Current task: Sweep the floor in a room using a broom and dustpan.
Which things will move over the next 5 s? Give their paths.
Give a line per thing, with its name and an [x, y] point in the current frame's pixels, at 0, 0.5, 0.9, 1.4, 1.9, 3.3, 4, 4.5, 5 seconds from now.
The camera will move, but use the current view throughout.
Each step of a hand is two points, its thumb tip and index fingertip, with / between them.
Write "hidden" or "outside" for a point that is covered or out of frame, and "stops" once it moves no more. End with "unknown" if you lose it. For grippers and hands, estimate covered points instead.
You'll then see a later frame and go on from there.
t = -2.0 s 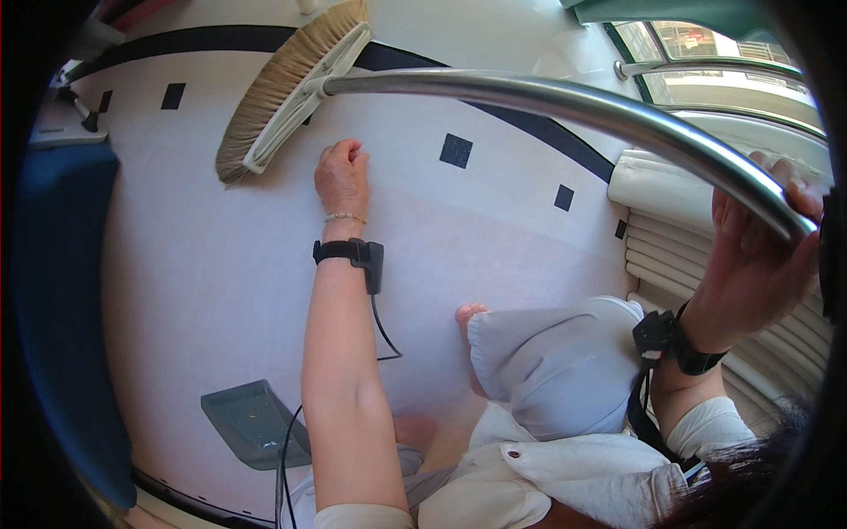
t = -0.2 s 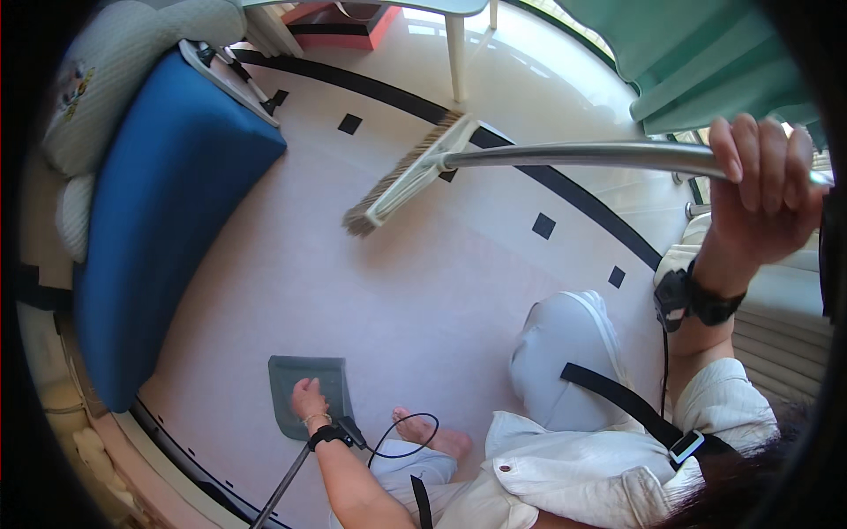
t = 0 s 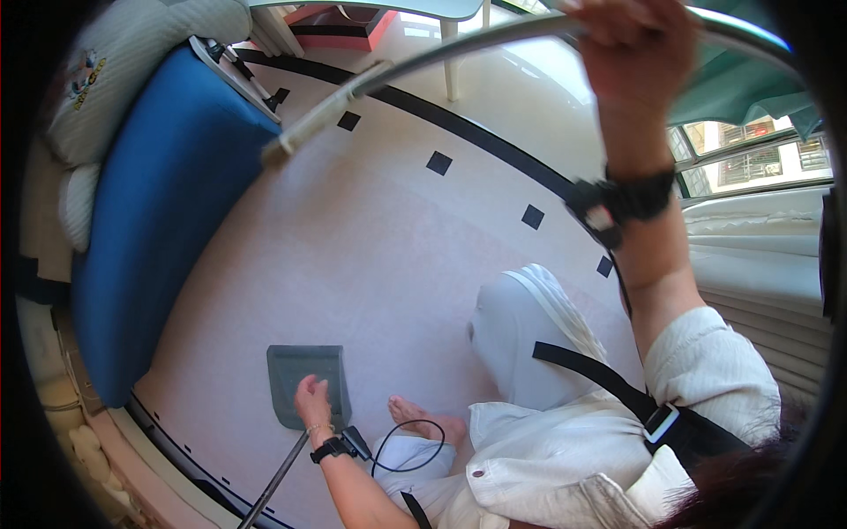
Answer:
broom with metal handle: [457, 49] [530, 90] [651, 141] [369, 154] [525, 161] [573, 176] [687, 187] [679, 99] [624, 55]
left hand: [327, 383]/[318, 377] [331, 412]/[324, 403] [306, 409]/[297, 400] [316, 504]/[307, 503] [329, 495]/[317, 483] outside [249, 502]/[235, 487] [259, 497]/[247, 486] [289, 520]/[279, 510]
right hand: outside/[647, 19] [561, 34]/[558, 53] unknown

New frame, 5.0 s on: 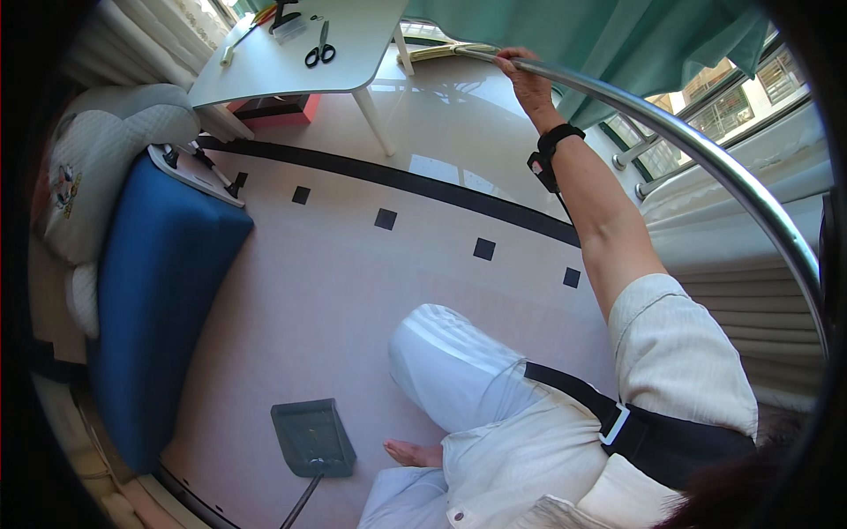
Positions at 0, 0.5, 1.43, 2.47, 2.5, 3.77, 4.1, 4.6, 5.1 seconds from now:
broom with metal handle: [523, 63] [580, 74] [513, 93] [613, 118] [609, 120] [645, 187] [644, 171] [698, 136] [717, 184]
gray-green long-handled dustpan: [312, 439] [312, 439] [312, 439] [312, 439] [312, 439] [312, 431] [342, 332] [399, 213] [392, 210]
left hand: outside outside/[274, 523] outside outside/[225, 513] outside/[219, 517] outside outside/[166, 517] [206, 201]/[178, 167] [285, 112]/[260, 83]
right hand: [497, 60]/[500, 56] [588, 44]/[590, 47] [501, 95]/[499, 89] [613, 118]/[613, 112] [615, 122]/[613, 115] [675, 191]/[654, 181] [681, 176]/[657, 169] [735, 161]/[702, 145] [776, 214]/[729, 198]

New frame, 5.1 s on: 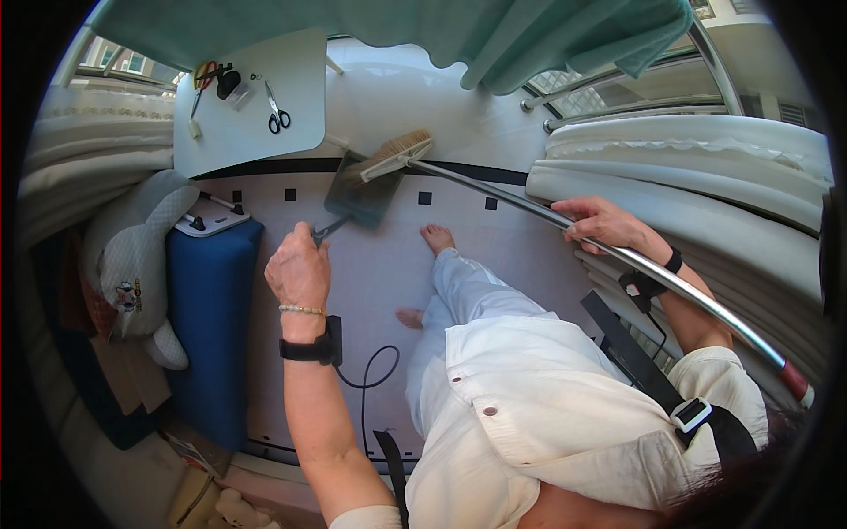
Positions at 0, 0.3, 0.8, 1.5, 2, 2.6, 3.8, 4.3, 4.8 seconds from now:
broom with metal handle: [536, 209] [529, 148] [537, 229] [580, 199] [575, 207] [538, 181] [348, 336] [362, 359] [305, 333]
gray-green long-handled dustpan: [360, 194] [362, 189] [361, 199] [411, 174] [418, 170] [390, 221] [405, 371] [412, 371] [393, 363]
left hand: [325, 244]/[310, 239] [325, 252]/[310, 248] [319, 257]/[303, 251] [365, 235]/[353, 223] [395, 211]/[383, 202] [371, 348]/[357, 346] [445, 470]/[439, 475] [460, 468]/[457, 474] [452, 471]/[447, 475]
right hand: [573, 232]/[554, 209] [551, 170]/[535, 149] [569, 251]/[547, 226] [597, 218]/[586, 197] [594, 226]/[583, 211] [574, 202]/[556, 182] [360, 339]/[342, 321] [375, 361]/[356, 344] [315, 332]/[303, 327]

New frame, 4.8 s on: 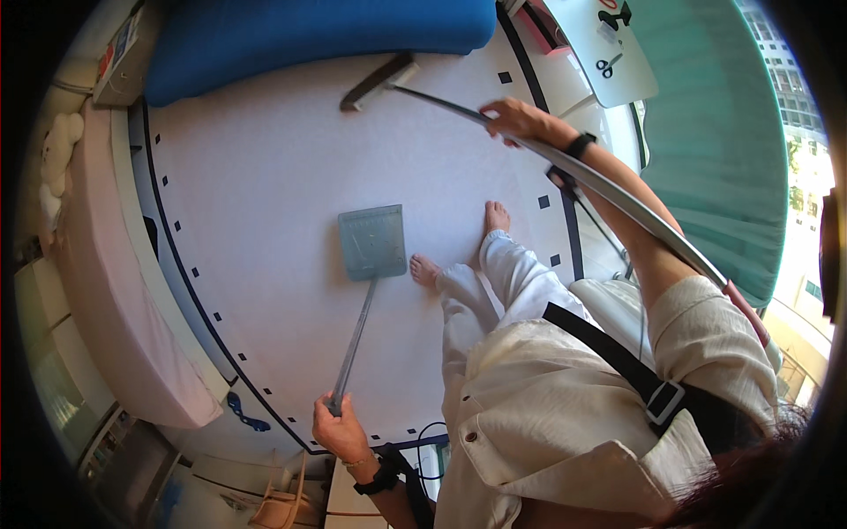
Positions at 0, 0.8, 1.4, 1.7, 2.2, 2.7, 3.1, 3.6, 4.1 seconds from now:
broom with metal handle: [483, 120] [416, 163] [491, 133] [465, 279] [521, 183] [485, 290] [543, 235] [482, 321] [573, 298]
gray-green long-handled dustpan: [372, 245] [346, 288] [325, 269] [326, 279] [327, 269] [330, 272] [330, 268] [337, 285] [345, 292]
left hand: [349, 397]/[334, 397] [344, 425]/[331, 428] [310, 365]/[296, 364] [306, 358]/[291, 357] [306, 364]/[292, 362] [305, 354]/[290, 350] [302, 360]/[288, 355] [306, 364]/[291, 360] [283, 391]/[269, 387]
right hand: [499, 132]/[483, 117] [428, 170]/[411, 155] [510, 151]/[499, 136] [499, 290]/[484, 268] [551, 204]/[538, 184] [526, 309]/[511, 283] [567, 257]/[558, 235] [521, 336]/[508, 315] [592, 318]/[583, 296]

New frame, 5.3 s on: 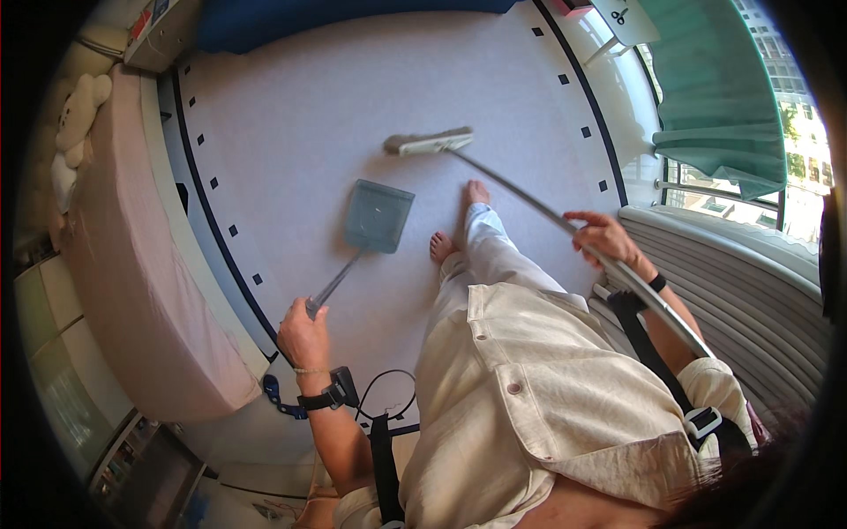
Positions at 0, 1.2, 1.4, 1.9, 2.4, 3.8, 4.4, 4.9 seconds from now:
broom with metal handle: [556, 218] [536, 113] [489, 133] [394, 200] [386, 155] [296, 133] [288, 117] [399, 43]
gray-green long-handled dustpan: [377, 218] [308, 162] [292, 157] [280, 154] [266, 135] [219, 88] [239, 63] [238, 54]
left hand: [325, 310]/[309, 303] [246, 247]/[235, 239] [239, 226]/[228, 219] [218, 214]/[208, 207] [216, 203]/[207, 195] [174, 133]/[169, 127] [183, 107]/[179, 100] [169, 107]/[164, 103]
right hand: [583, 234]/[571, 218] [551, 125]/[544, 116] [501, 147]/[499, 135] [412, 225]/[420, 202] [396, 165]/[401, 154] [293, 152]/[314, 135] [291, 128]/[310, 118] [398, 52]/[413, 45]

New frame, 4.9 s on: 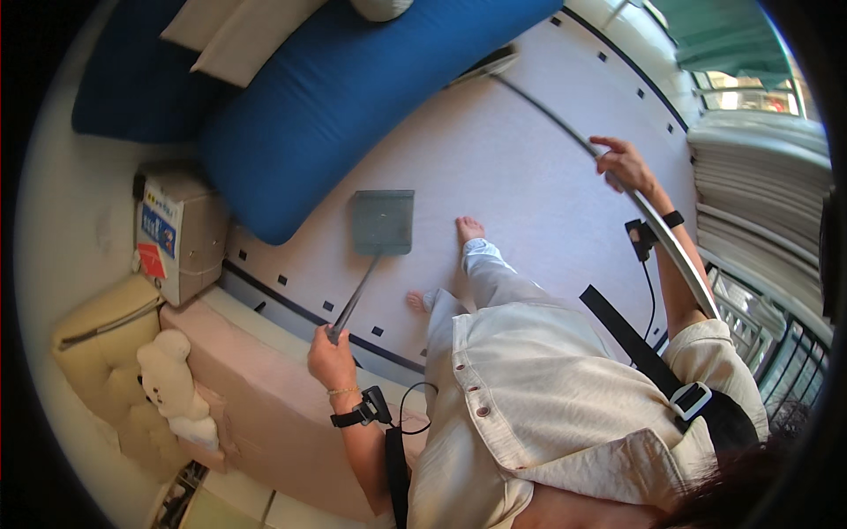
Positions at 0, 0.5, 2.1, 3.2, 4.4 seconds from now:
broom with metal handle: [585, 145] [492, 196] [336, 310] [243, 295] [308, 326]
gray-green long-handled dustpan: [383, 224] [354, 261] [322, 360] [295, 351] [321, 387]
left hand: [349, 330]/[335, 329] [332, 351]/[319, 349] [347, 422]/[338, 423] [336, 431]/[328, 433] [366, 455]/[357, 455]
right hand: [604, 162]/[594, 141] [511, 211]/[505, 194] [351, 321]/[346, 299] [251, 296]/[249, 285] [315, 328]/[310, 317]

